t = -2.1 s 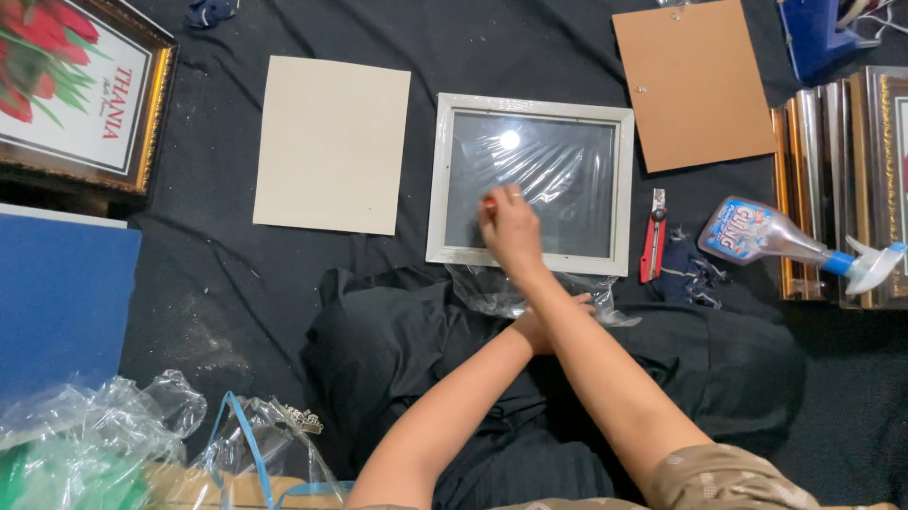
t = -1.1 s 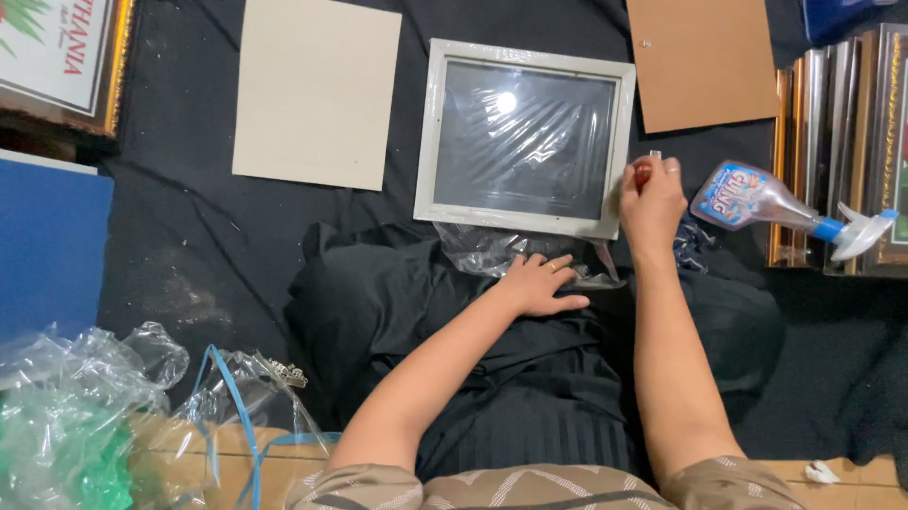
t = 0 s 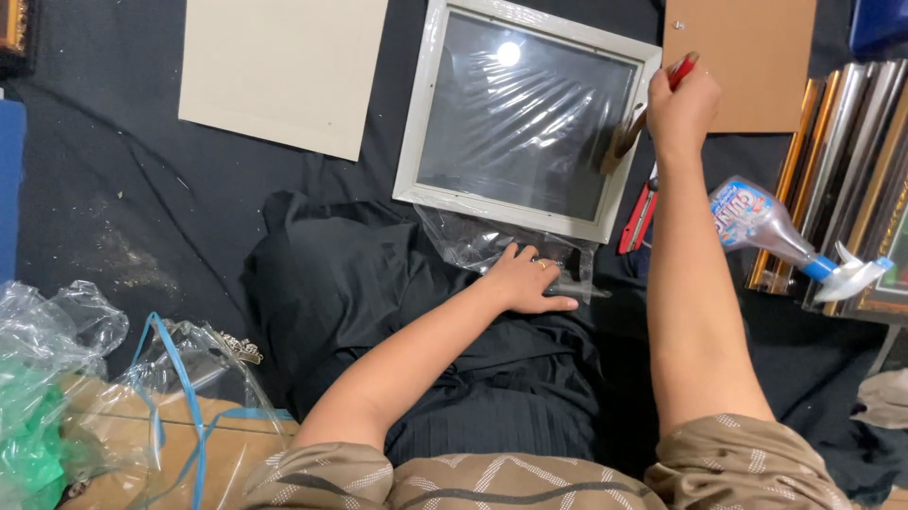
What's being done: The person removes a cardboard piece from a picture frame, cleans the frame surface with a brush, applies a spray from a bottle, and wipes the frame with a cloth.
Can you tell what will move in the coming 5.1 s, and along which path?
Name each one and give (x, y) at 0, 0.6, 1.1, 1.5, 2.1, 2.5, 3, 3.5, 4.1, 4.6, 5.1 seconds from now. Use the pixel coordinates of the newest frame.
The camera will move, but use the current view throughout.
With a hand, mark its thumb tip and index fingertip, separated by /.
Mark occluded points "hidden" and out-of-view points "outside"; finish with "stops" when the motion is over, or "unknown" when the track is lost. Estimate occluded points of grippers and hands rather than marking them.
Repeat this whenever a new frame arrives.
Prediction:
paintbrush with red-tipped wooden handle: (641, 119) (618, 180) (662, 83) (662, 9) (579, 36) (508, 56) (478, 52) (458, 172) (606, 194) (698, 180) (676, 208)
left hand: (575, 304)/(554, 278) (574, 266)/(565, 233) (562, 274)/(559, 227) (561, 274)/(555, 229) (563, 277)/(555, 233) (558, 278)/(552, 235) (558, 279)/(553, 232) (552, 286)/(552, 244) (546, 298)/(540, 250) (541, 292)/(529, 248) (542, 288)/(536, 247)
right hand: (666, 72)/(671, 81) (633, 141)/(645, 150) (672, 45)/(680, 71) outside (571, 63)/(569, 27) (493, 74)/(493, 47) (500, 44)/(495, 58) (469, 159)/(466, 169) (623, 178)/(628, 188) (674, 188)/(686, 170) (762, 212)/(754, 214)

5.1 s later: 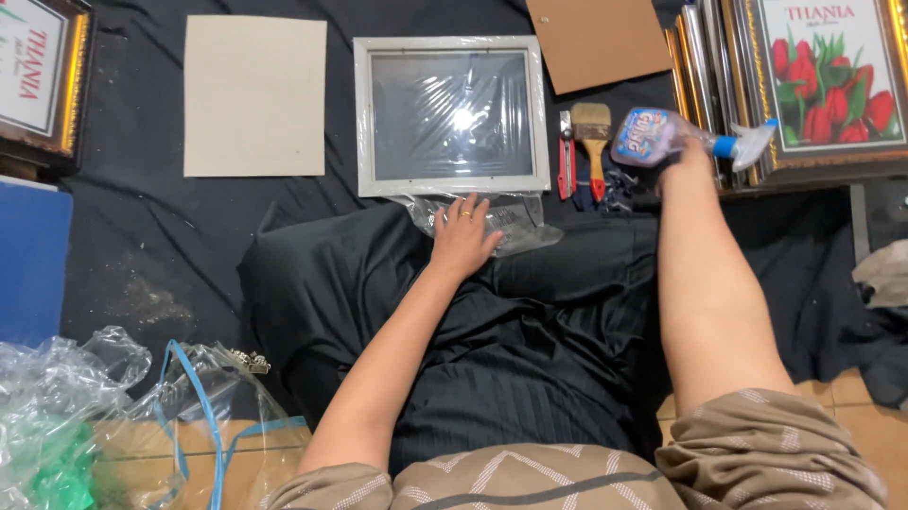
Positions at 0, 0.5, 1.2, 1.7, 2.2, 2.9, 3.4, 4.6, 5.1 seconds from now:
spray bottle with blue nozzle: (684, 140) (679, 137) (535, 163) (485, 162) (541, 156) (673, 111) stops
dark blue wiping cloth: (621, 191) (621, 191) (621, 191) (621, 191) (621, 191) (621, 191) (611, 201) (487, 184) (502, 183)
left hand: (499, 235)/(484, 202) (498, 211)/(486, 183) (491, 213)/(468, 187) (492, 226)/(470, 201) (491, 227)/(468, 195) (483, 231)/(462, 204) (481, 229)/(462, 209) (488, 191)/(477, 179) (461, 180)/(450, 172)
right hand: (657, 118)/(661, 131) (706, 110)/(740, 124) (509, 147)/(529, 136) (454, 153)/(466, 138) (513, 131)/(530, 125) (668, 111)/(715, 103) (621, 175)/(639, 176) (526, 171)/(530, 152) (506, 184)/(520, 169)

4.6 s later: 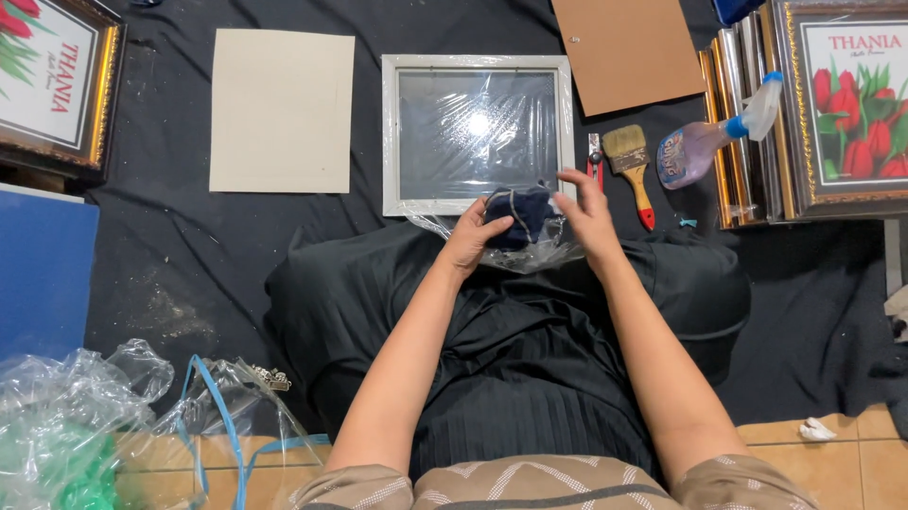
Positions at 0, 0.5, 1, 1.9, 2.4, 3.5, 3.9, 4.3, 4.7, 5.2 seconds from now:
dark blue wiping cloth: (521, 217) (535, 217) (509, 232) (558, 166) (508, 156) (505, 158) (412, 171) (429, 176) stops
left hand: (518, 218)/(506, 205) (487, 202)/(476, 193) (517, 215)/(506, 201) (429, 162)/(431, 150) (402, 210)/(384, 199) (392, 200)/(386, 192) (395, 191)/(386, 187) (414, 222)/(403, 224) (399, 219)/(392, 216) (388, 214)/(381, 210)
right hand: (556, 197)/(559, 178) (535, 210)/(549, 194) (513, 225)/(511, 199) (578, 139)/(583, 125) (499, 173)/(499, 157) (524, 167)/(505, 159) (433, 193)/(411, 181) (605, 225)/(609, 227) (794, 197)/(765, 177) (735, 186)/(730, 184)

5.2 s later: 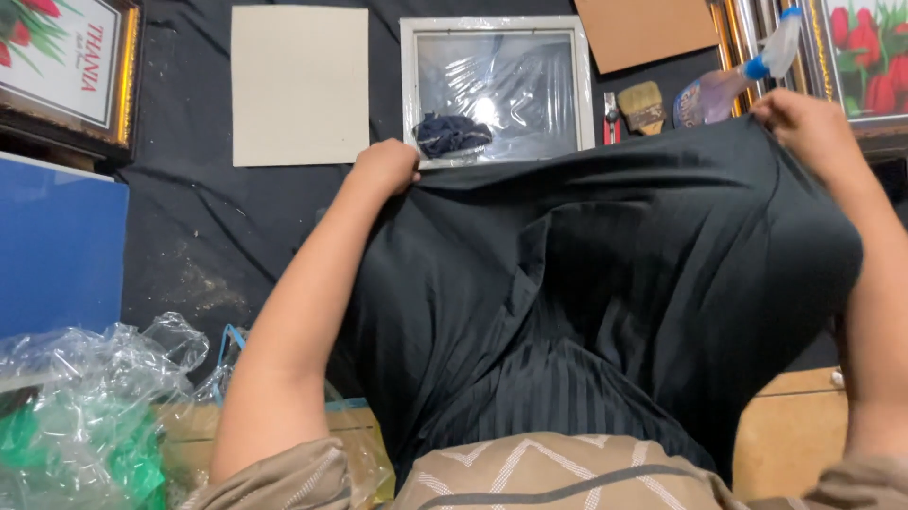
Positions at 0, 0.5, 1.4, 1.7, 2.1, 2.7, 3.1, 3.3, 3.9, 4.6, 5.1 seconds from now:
left hand: (415, 176)/(407, 173) (433, 181)/(422, 180) (499, 206)/(502, 198) (496, 214)/(475, 229) (598, 66)/(587, 88) (414, 150)/(403, 163) (368, 203)/(367, 203) (397, 177)/(414, 201) (356, 201)/(351, 212) (418, 158)/(396, 150) (445, 145)/(431, 115)
right hand: (764, 121)/(758, 120) (846, 81)/(843, 73) (701, 80)/(696, 72) (647, 138)/(639, 115) (617, 218)/(615, 189) (758, 234)/(755, 203) (669, 206)/(644, 223) (677, 219)/(670, 240) (634, 136)/(636, 131) (620, 121)/(622, 122) (536, 151)/(540, 146)

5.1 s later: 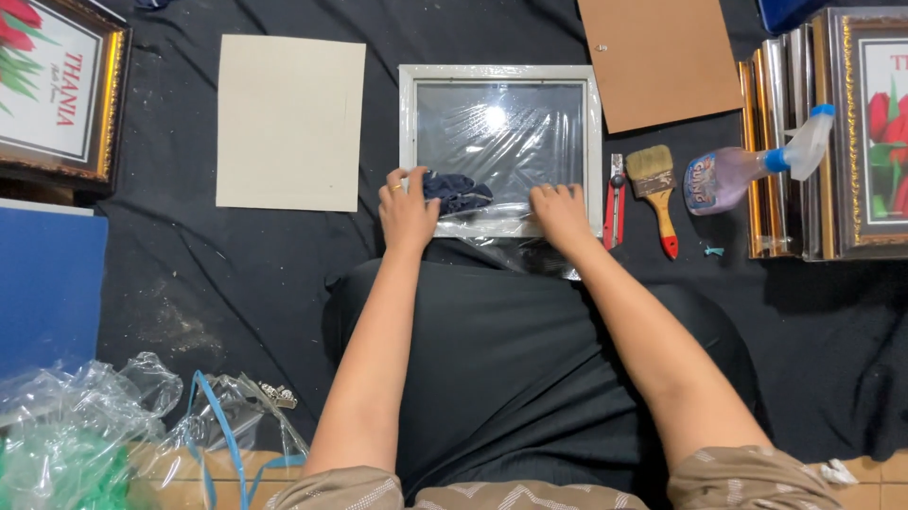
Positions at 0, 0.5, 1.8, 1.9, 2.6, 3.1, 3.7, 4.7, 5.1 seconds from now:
dark blue wiping cloth: (454, 193) (461, 199) (579, 134) (566, 135) (517, 115) (566, 102) (434, 191) (441, 201) (430, 204)
left hand: (435, 204)/(422, 173) (444, 210)/(451, 193) (411, 169)/(399, 149) (411, 170)/(400, 148) (417, 168)/(400, 148) (417, 166)/(401, 148) (412, 167)/(402, 148) stops
right hand: (534, 209)/(538, 204) (520, 259)/(524, 254) (569, 156)/(573, 131) (557, 157)/(562, 132) (512, 131)/(513, 110) (568, 116)/(565, 103) (444, 203)/(433, 200) (440, 213)/(430, 211) (424, 209)/(424, 211)

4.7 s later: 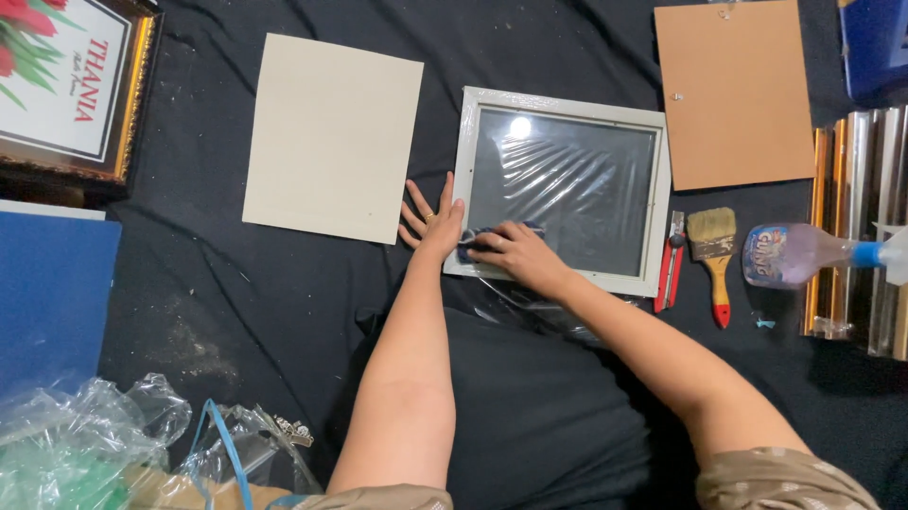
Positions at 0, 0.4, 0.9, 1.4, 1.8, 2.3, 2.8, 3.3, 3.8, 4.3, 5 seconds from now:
dark blue wiping cloth: (485, 242) (472, 243) (487, 241) (540, 245) (517, 247) (509, 247) (605, 258) (615, 265) (618, 261) (568, 257) (509, 248)
right hand: (485, 258)/(474, 254) (468, 252)/(466, 253) (487, 255)/(483, 253) (544, 263)/(542, 254) (518, 261)/(519, 257) (504, 259)/(509, 258) (602, 269)/(606, 266) (617, 275)/(620, 272) (621, 274)/(623, 269) (565, 265)/(567, 265) (509, 261)/(508, 259)

